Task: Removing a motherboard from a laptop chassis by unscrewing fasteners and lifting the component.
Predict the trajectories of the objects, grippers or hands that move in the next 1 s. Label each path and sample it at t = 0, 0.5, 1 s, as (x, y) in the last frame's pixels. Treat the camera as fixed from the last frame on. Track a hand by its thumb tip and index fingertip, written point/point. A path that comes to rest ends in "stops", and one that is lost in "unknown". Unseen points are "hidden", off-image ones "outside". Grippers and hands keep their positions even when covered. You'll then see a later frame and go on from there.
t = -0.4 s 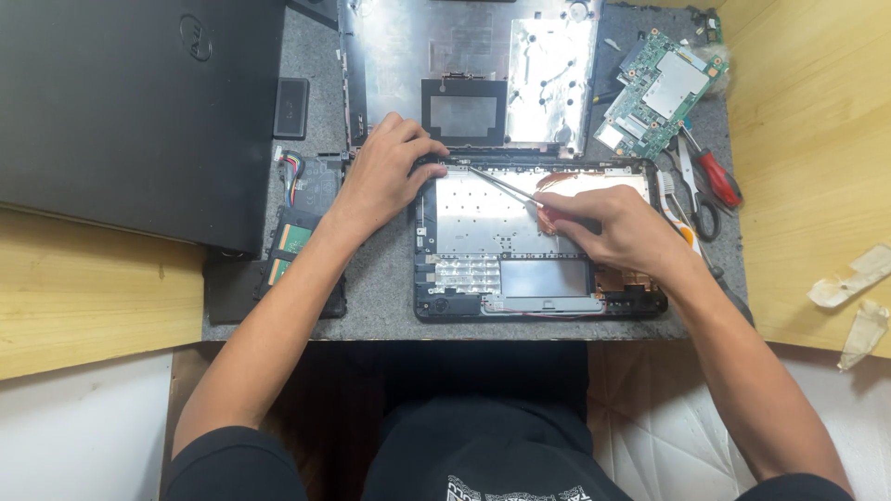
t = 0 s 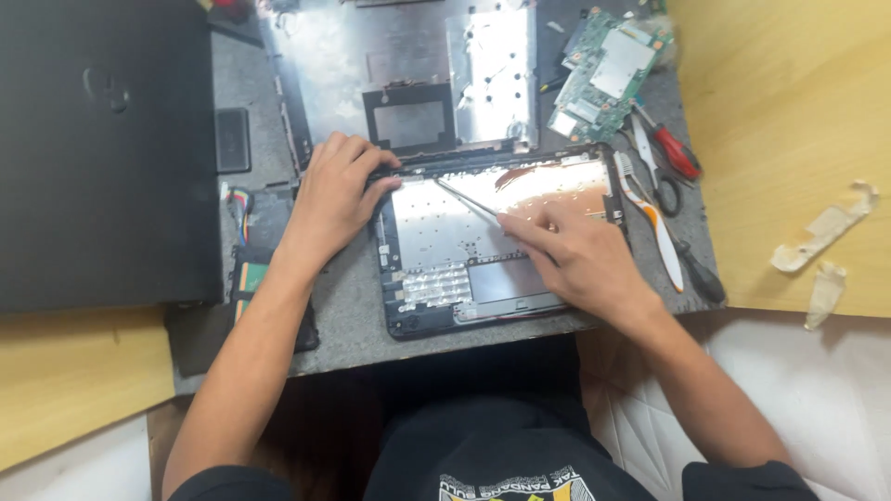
smaller red-handled screwdriver: (671, 147) (660, 133) (664, 181)
right hand: (526, 245)/(502, 222) (660, 145)/(664, 120) (640, 106)/(655, 71)

